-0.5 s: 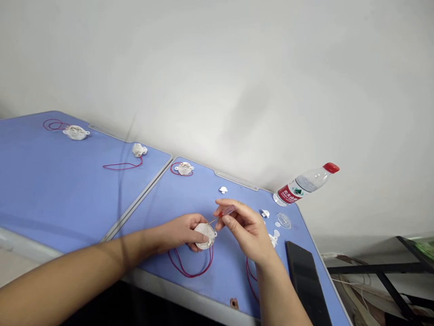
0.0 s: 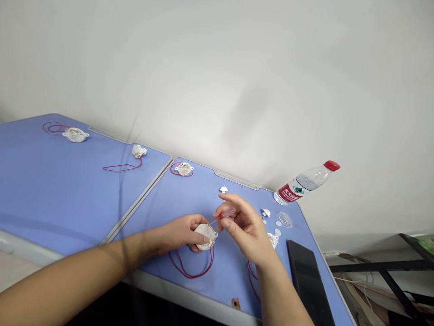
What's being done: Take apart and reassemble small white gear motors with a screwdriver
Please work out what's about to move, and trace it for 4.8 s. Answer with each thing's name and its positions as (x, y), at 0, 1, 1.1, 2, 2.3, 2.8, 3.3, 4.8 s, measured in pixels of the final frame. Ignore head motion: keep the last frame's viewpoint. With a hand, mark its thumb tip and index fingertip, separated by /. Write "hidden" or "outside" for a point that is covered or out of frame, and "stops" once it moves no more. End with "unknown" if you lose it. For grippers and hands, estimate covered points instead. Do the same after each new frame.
white gear motor with red wires: (205, 236) (205, 236) (205, 236) (205, 235) (204, 232) (202, 224) (202, 217) (200, 211)
small screwdriver with translucent pink handle: (222, 216) (224, 216) (223, 216) (220, 215) (222, 211) (225, 211) (245, 215) (238, 205)
left hand: (213, 243)/(211, 232) (214, 245)/(211, 231) (214, 245)/(211, 232) (214, 243)/(210, 230) (214, 240)/(207, 228) (209, 232)/(204, 223) (209, 221)/(207, 207) (204, 205)/(205, 207)
right hand: (221, 218)/(218, 202) (221, 215)/(223, 216) (219, 214)/(224, 216) (220, 217)/(220, 219) (221, 210)/(224, 214) (225, 211)/(226, 215) (246, 218)/(246, 215) (243, 204)/(245, 201)

